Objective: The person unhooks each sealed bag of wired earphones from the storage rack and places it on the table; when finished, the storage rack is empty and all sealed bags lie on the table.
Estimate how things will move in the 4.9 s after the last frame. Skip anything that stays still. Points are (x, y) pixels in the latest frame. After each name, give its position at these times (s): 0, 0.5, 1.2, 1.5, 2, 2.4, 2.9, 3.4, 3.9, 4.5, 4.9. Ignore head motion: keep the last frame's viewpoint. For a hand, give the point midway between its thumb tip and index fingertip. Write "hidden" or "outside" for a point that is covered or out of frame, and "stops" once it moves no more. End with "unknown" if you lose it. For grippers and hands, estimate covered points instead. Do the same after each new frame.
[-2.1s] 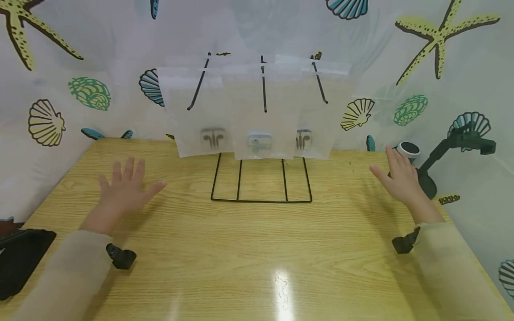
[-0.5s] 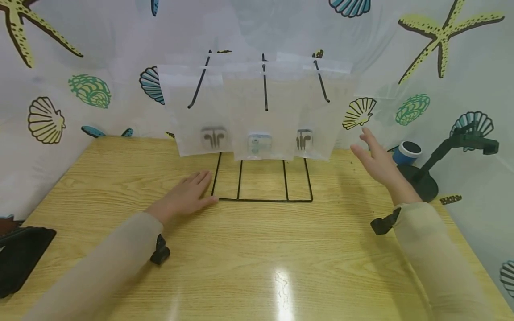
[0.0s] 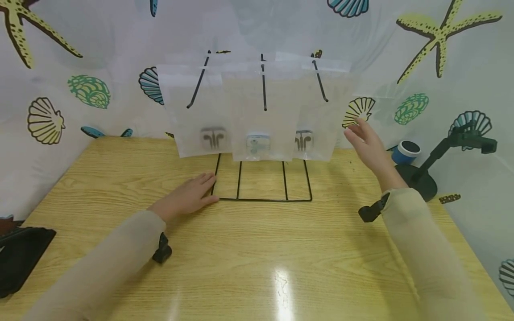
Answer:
sealed bag of black earphones: (314, 114) (314, 114) (313, 115) (314, 117) (319, 121) (321, 123) (323, 127) (328, 134) (331, 140) (335, 148) (339, 155)
right hand: (326, 126) (318, 120) (313, 127) (313, 128) (318, 130) (320, 133) (323, 138) (328, 144) (333, 150) (338, 156) (343, 160)

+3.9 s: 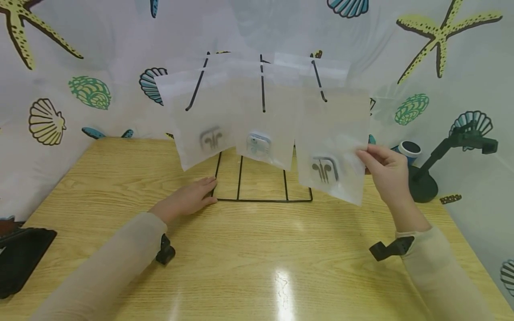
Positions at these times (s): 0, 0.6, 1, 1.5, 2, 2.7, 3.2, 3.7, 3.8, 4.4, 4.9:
sealed bag of black earphones: (331, 141) (335, 148) (339, 155) (347, 161) (373, 175) (380, 168) (369, 166) (357, 173) (356, 175) (350, 179) (351, 180)
right hand: (333, 150) (338, 157) (343, 161) (355, 167) (376, 175) (376, 167) (367, 160) (353, 164) (352, 167) (349, 173) (350, 178)

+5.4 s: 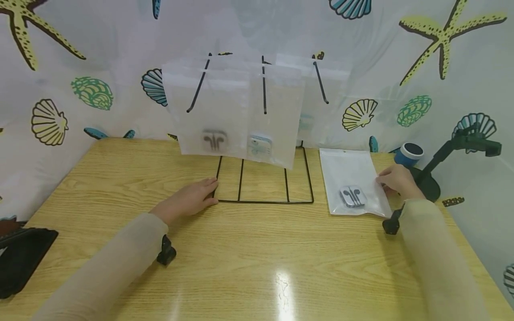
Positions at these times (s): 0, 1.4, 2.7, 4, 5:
sealed bag of teal earphones: (318, 103) (318, 103) (319, 104) (321, 110) (327, 128)
right hand: (353, 178) (329, 121) (315, 108) (317, 113) (326, 126)

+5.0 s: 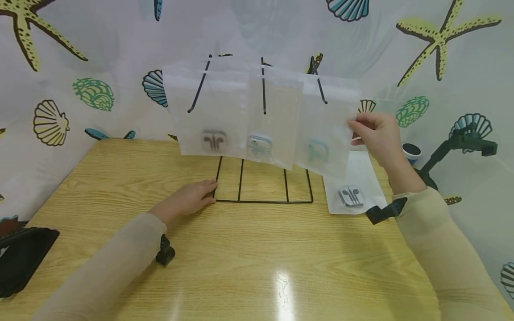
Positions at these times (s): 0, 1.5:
sealed bag of teal earphones: (325, 127) (331, 151)
right hand: (325, 126) (337, 148)

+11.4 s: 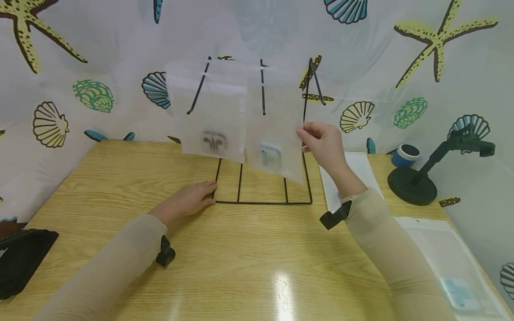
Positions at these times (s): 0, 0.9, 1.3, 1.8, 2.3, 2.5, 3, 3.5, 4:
sealed bag of light blue earphones: (273, 128) (276, 142) (277, 148) (279, 156) (284, 164) (289, 170) (315, 198) (342, 225) (357, 245)
right hand: (279, 133) (284, 143) (286, 149) (289, 155) (298, 163) (304, 168) (328, 188) (350, 209) (364, 222)

